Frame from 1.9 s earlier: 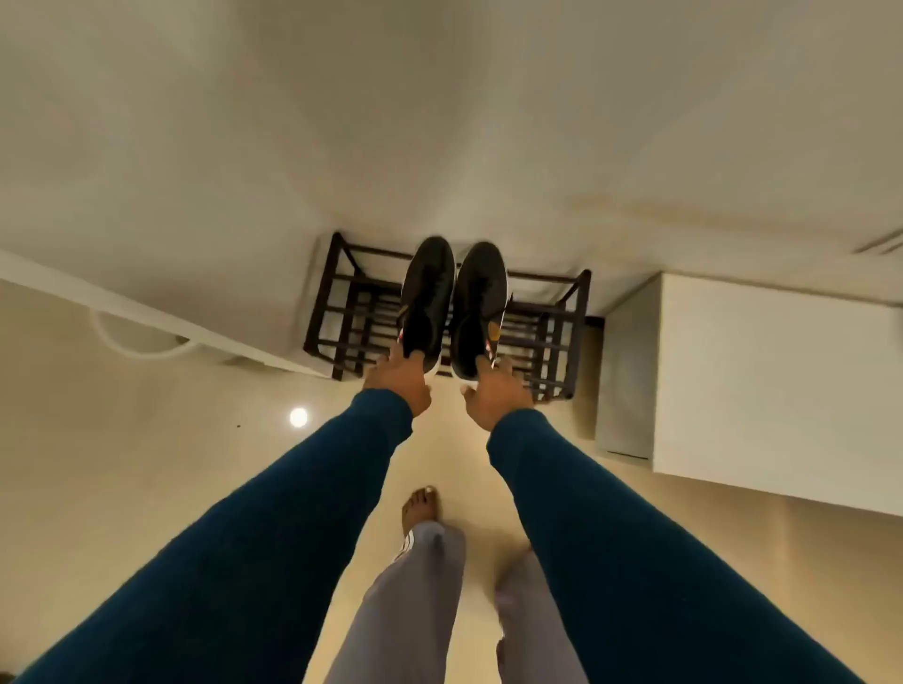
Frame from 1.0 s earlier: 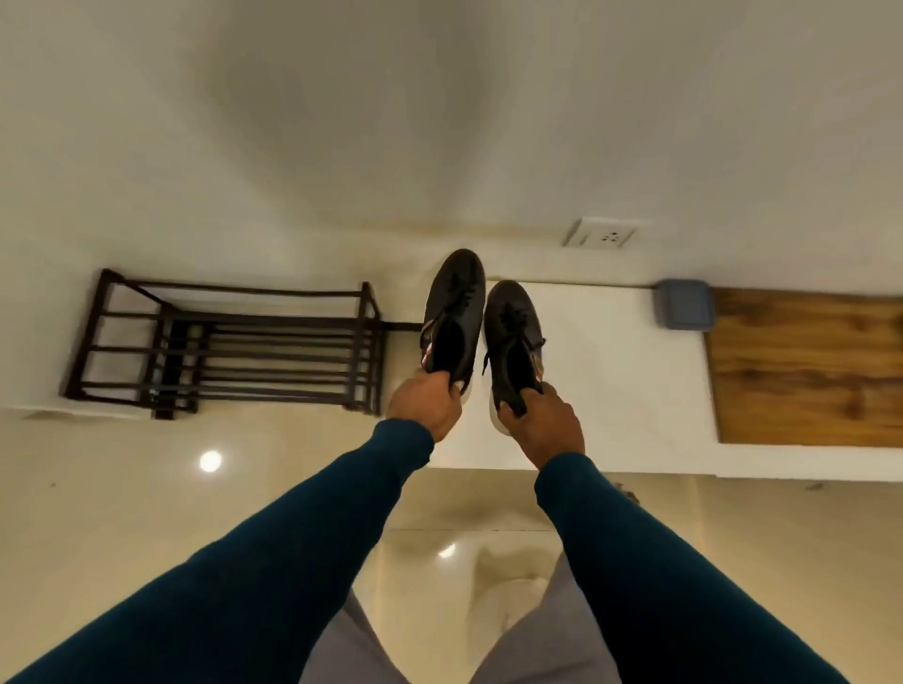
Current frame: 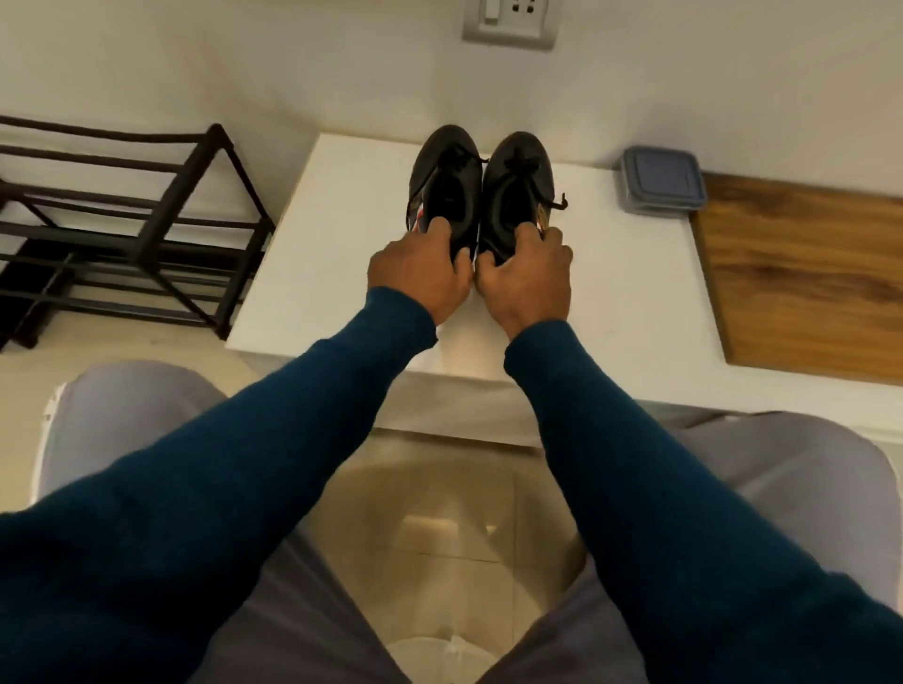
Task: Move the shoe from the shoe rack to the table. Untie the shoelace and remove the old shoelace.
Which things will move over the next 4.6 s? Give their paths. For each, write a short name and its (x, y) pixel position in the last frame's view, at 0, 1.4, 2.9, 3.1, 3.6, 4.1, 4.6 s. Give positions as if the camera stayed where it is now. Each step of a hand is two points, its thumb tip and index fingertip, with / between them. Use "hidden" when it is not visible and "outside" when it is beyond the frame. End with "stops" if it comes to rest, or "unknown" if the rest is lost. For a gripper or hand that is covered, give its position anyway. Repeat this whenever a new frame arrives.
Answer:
black sneaker with white sole: (444, 190) (392, 196) stops
black sneaker with white sole: (516, 197) (498, 267) stops
black shoelace: (521, 169) (555, 167) (503, 215) (509, 221) (519, 220) (561, 190) (520, 240)
left hand: (459, 249)/(435, 245) (500, 240)/(485, 219) (476, 212)/(473, 235) (472, 213)/(468, 230) (481, 220)/(494, 210) (484, 162)/(497, 167) (444, 263)/(434, 272)
right hand: (492, 253)/(512, 242) (676, 69)/(681, 73) (516, 217)/(518, 220) (533, 225)/(529, 237) (544, 204)/(540, 206) (696, 94)/(702, 88) (599, 232)/(606, 227)

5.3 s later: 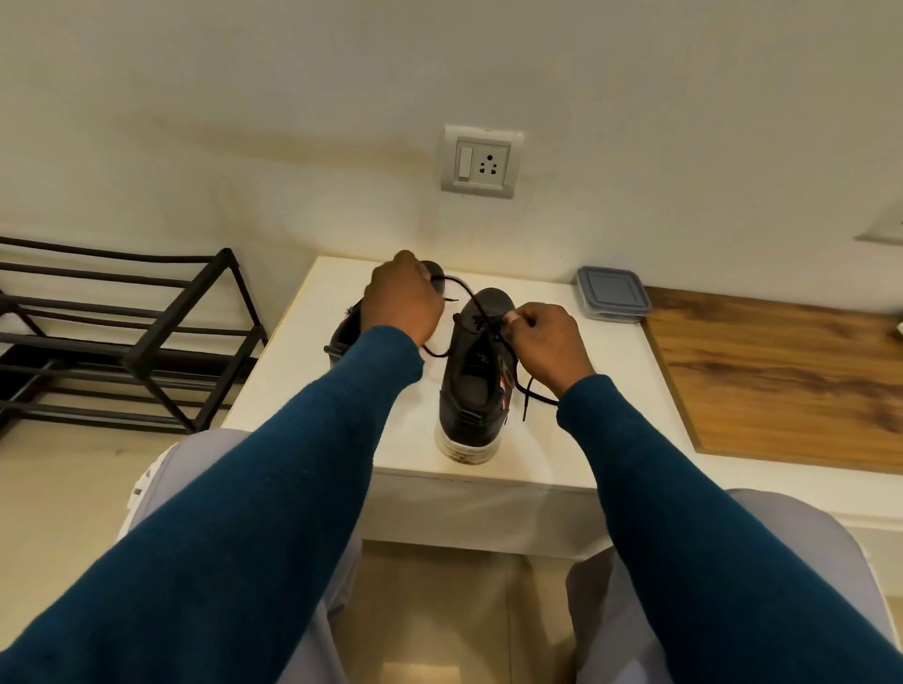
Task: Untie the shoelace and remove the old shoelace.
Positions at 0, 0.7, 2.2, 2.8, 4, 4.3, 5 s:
black shoelace: (487, 322) (484, 324) (465, 329) (466, 327) (497, 333) (481, 321) (500, 333)
left hand: (420, 285)/(421, 283) (473, 338)/(475, 334) (449, 337)/(464, 335) (448, 339)/(464, 337) (483, 328)/(488, 311) (441, 299)/(447, 299) (490, 330)/(492, 320)
right hand: (515, 315)/(503, 324) (492, 330)/(489, 317) (473, 332)/(474, 329) (472, 331)/(471, 328) (502, 345)/(490, 342) (505, 347)/(492, 350) (503, 347)/(492, 353)

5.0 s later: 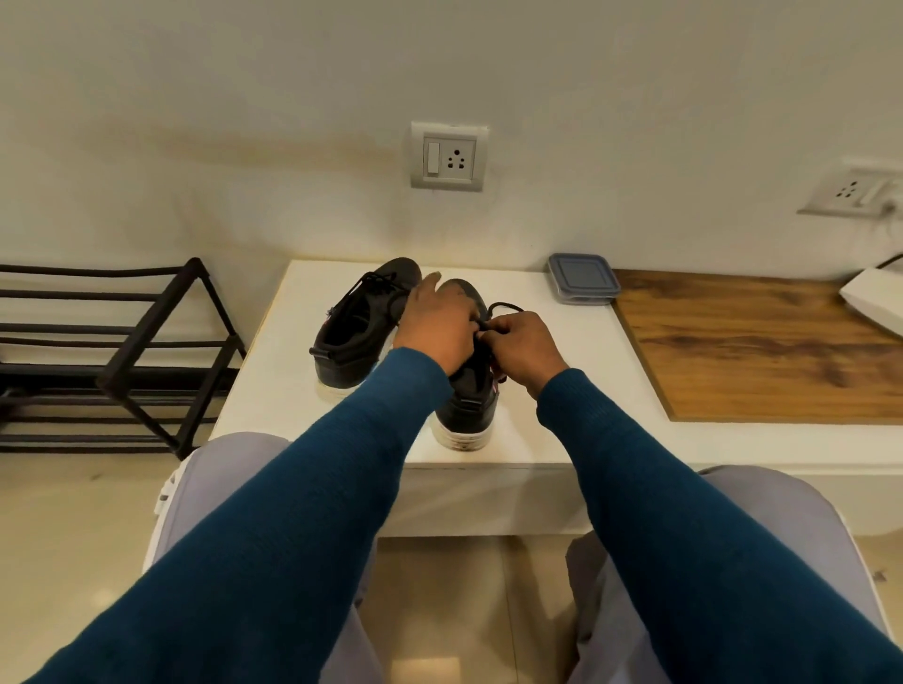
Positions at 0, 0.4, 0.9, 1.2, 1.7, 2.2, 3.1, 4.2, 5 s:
black shoelace: (481, 323) (461, 315) (459, 314) (483, 324) (468, 322) (469, 319) (488, 308) (461, 323) (475, 308)
left hand: (472, 321)/(472, 311) (413, 283)/(421, 278) (417, 289)/(418, 286) (468, 324)/(467, 319) (430, 330)/(439, 340) (458, 331)/(464, 338) (442, 334)/(462, 322) (441, 338)/(457, 336) (443, 336)/(463, 326)
right hand: (485, 336)/(475, 343) (483, 335)/(473, 340) (484, 336)/(472, 342) (485, 337)/(474, 342) (487, 339)/(483, 311) (484, 324)/(483, 323) (538, 294)/(528, 290) (467, 326)/(467, 321) (518, 298)/(511, 291)

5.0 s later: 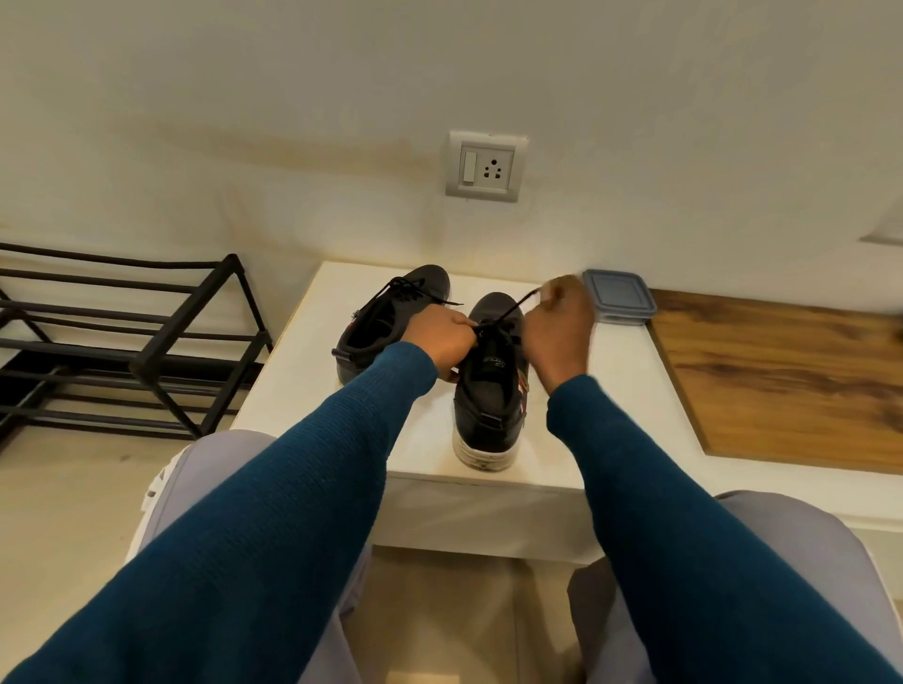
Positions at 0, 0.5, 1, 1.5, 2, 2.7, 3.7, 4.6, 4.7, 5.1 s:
black shoelace: (502, 319) (485, 330) (503, 334) (505, 331) (509, 330) (492, 324) (488, 317) (489, 332) (488, 332) (505, 325)
left hand: (467, 345)/(488, 336) (466, 346)/(489, 337) (478, 341)/(503, 317) (475, 319)/(474, 303) (484, 299)/(490, 306) (465, 289)/(468, 281) (441, 289)/(442, 293) (468, 340)/(472, 347) (466, 341)/(471, 349) (481, 338)/(478, 335)
right hand: (549, 312)/(541, 304) (502, 327)/(499, 318) (506, 346)/(502, 355) (528, 355)/(514, 362) (532, 352)/(515, 355) (536, 354)/(519, 355) (531, 352)/(517, 354) (503, 331)/(498, 327) (503, 328)/(500, 325) (527, 324)/(522, 323)

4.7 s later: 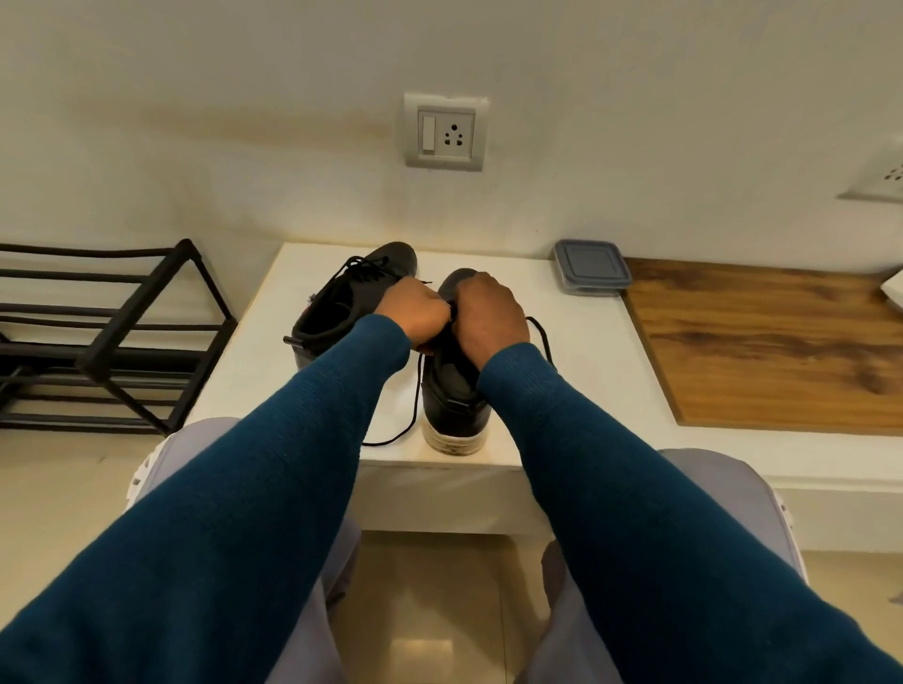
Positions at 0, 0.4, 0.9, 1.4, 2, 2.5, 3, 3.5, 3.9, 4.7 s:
black shoelace: (453, 310) (471, 302) (471, 292) (452, 311) (458, 303) (450, 307) (459, 298) (469, 302) (479, 305) (483, 302)
left hand: (430, 321)/(437, 328) (446, 317)/(444, 314) (434, 336)/(429, 330) (439, 334)/(431, 322) (445, 333)/(438, 320) (445, 319)/(433, 314) (425, 309)/(433, 309) (433, 317)/(447, 292) (454, 318)/(454, 299) (456, 305)/(459, 293)
right hand: (468, 306)/(465, 302) (493, 300)/(488, 299) (498, 270)/(489, 278) (472, 291)/(462, 294) (487, 285)/(479, 283) (460, 305)/(454, 292) (472, 295)/(476, 266) (491, 295)/(510, 305) (496, 313)/(506, 264) (483, 320)/(472, 333)

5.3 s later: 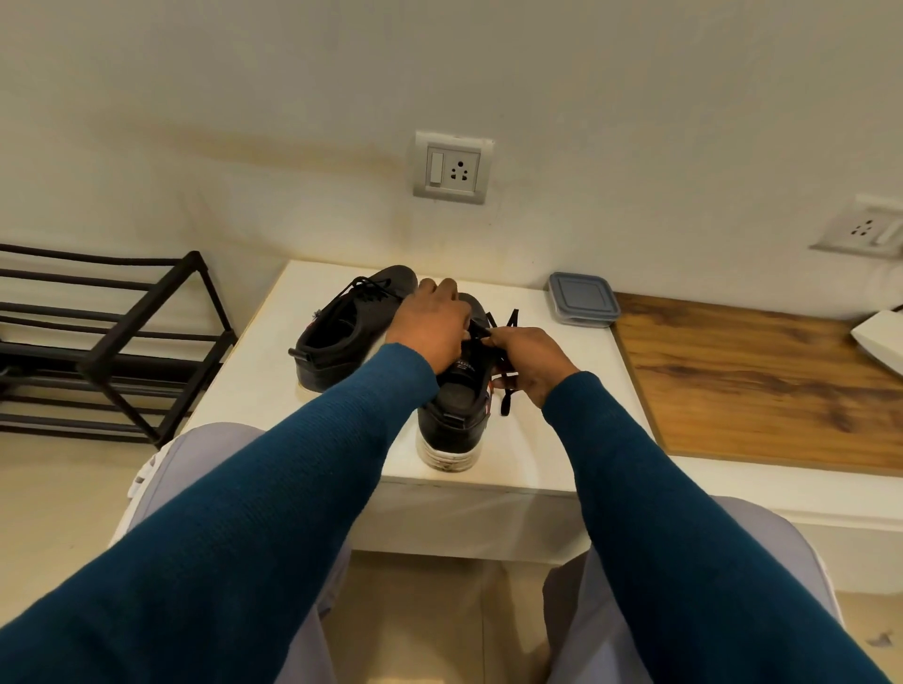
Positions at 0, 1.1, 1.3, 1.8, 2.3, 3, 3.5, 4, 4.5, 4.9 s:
black shoelace: (483, 331) (481, 330) (449, 316) (449, 304) (441, 317) (452, 322) (460, 320) (473, 312) (465, 308) (448, 325)
left hand: (464, 329)/(461, 318) (456, 315)/(452, 309) (415, 278)/(416, 260) (420, 286)/(416, 272) (405, 277)/(406, 281) (436, 338)/(444, 340) (426, 334)/(444, 335) stops
right hand: (489, 343)/(478, 343) (490, 345)/(482, 346) (489, 345)/(483, 345) (488, 345)/(481, 345) (489, 347)/(478, 347) (468, 332)/(462, 329) (490, 313)/(499, 307) (519, 305)/(515, 293) (510, 297)/(501, 290) (464, 324)/(459, 319)

